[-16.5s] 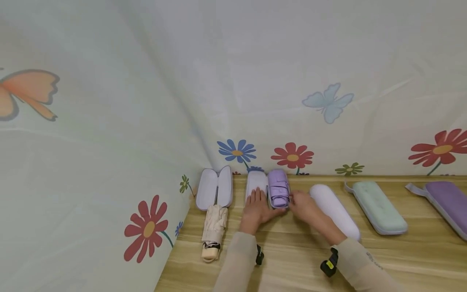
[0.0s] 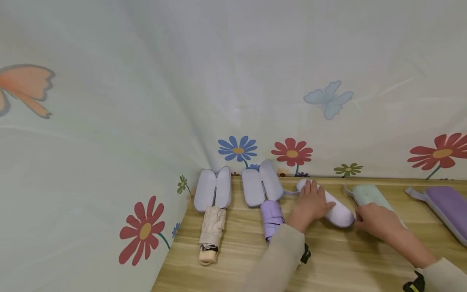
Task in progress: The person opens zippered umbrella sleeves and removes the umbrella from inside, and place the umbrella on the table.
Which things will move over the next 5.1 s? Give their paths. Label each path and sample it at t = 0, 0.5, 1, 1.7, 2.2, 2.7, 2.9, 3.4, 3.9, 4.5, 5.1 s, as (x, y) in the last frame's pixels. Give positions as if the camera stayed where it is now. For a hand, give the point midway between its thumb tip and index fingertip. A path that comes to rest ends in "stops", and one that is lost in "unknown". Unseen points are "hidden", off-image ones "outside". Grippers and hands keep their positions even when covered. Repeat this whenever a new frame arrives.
white zippered umbrella case: (326, 203) (328, 202) (327, 200) (328, 197) (327, 197) (324, 198) (326, 199) (326, 198) (326, 195) (316, 192) (313, 195)
left hand: (322, 193) (317, 184) (317, 184) (316, 189) (314, 188) (333, 197) (351, 207) (348, 215) (341, 213) (310, 194) (306, 206)
right hand: (352, 222) (343, 228) (324, 221) (320, 207) (310, 203) unknown

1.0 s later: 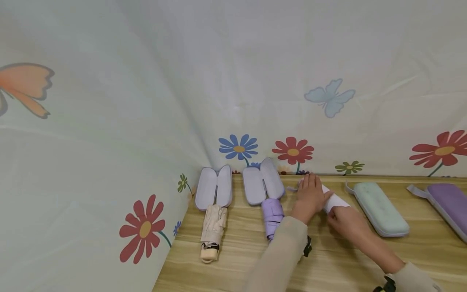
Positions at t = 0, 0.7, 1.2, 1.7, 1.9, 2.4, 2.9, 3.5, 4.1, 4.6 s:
white zippered umbrella case: (328, 199) (329, 195) (328, 195) (325, 197) (327, 197) (327, 196) (327, 193) (317, 190) (314, 193) (314, 194)
left hand: (318, 182) (317, 187) (315, 186) (335, 195) (352, 205) (350, 213) (342, 211) (311, 192) (307, 204) (318, 207)
right hand: (325, 219) (321, 205) (311, 202) unknown

